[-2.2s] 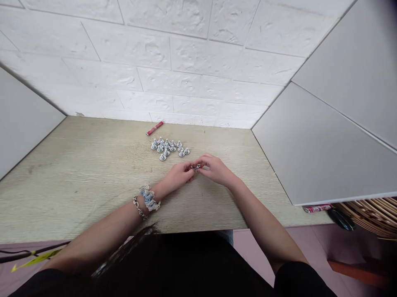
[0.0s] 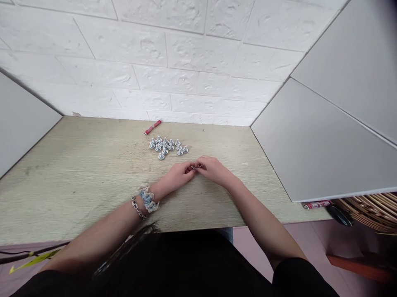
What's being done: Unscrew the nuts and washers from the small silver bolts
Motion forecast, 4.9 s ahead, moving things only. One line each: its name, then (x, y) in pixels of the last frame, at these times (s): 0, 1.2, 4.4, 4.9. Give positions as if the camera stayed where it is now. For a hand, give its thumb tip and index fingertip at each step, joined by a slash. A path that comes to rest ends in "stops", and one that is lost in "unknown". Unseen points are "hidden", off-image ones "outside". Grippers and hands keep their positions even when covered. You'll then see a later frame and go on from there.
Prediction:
right hand: (199, 169)/(197, 171) (199, 169)/(199, 171) (196, 165)/(193, 164) (196, 166)/(194, 165)

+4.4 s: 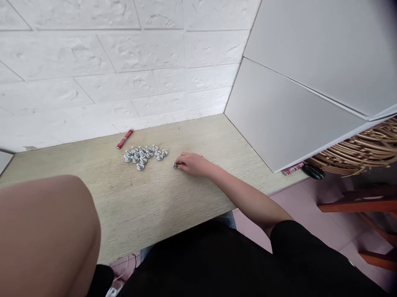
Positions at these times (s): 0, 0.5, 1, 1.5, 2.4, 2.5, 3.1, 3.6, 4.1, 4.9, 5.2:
small silver bolt with nut and washer: (176, 165) (177, 167) (172, 160) (167, 153) (170, 157) stops
right hand: (178, 167)/(176, 167) (178, 168)/(177, 167) (175, 167)/(172, 165) (168, 155)/(166, 155) (169, 160)/(170, 159) (169, 160)/(170, 159) (168, 161)/(163, 159) (170, 160)/(168, 155) (170, 158)/(180, 168) (169, 161)/(173, 163) (170, 163)/(166, 159)

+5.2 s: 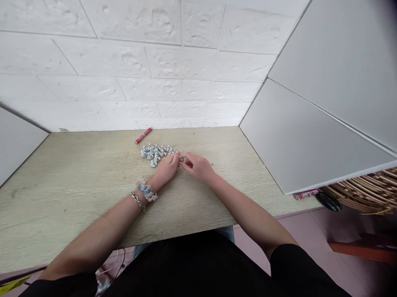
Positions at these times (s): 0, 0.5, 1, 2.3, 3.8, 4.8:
right hand: (182, 164)/(179, 159) (182, 160)/(187, 167) (182, 166)/(181, 161) (188, 163)/(180, 157) (182, 165)/(177, 164) (183, 168)/(177, 166)

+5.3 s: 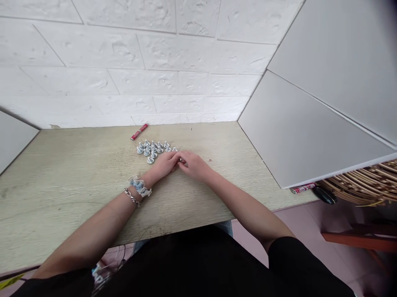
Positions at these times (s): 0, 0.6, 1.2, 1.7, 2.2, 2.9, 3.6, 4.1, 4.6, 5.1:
right hand: (180, 163)/(176, 163) (182, 158)/(176, 156) (180, 160)/(178, 154) (179, 154)/(184, 160) (181, 158)/(178, 154) (180, 159)/(177, 156) (180, 153)/(185, 164) (179, 161)/(179, 157) (179, 161)/(181, 161) (181, 162)/(182, 161)

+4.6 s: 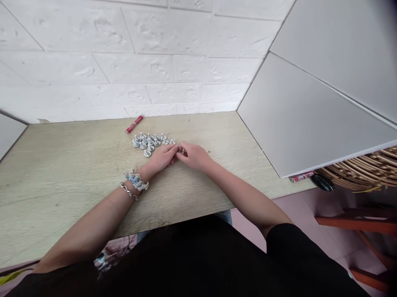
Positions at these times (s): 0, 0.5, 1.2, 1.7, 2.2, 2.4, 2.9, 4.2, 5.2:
left hand: (179, 147)/(177, 157) (180, 148)/(177, 159) (179, 147)/(176, 157) (176, 146)/(173, 155) (176, 147)/(174, 156) (176, 147)/(174, 156) (176, 147)/(175, 156) (183, 161)/(184, 157) (178, 145)/(179, 146)
right hand: (176, 154)/(179, 154) (179, 154)/(180, 154) (177, 153)/(180, 151) (177, 149)/(183, 157) (178, 153)/(177, 151) (177, 149)/(180, 151) (179, 153)/(177, 148) (184, 150)/(180, 152) (178, 153)/(174, 149)

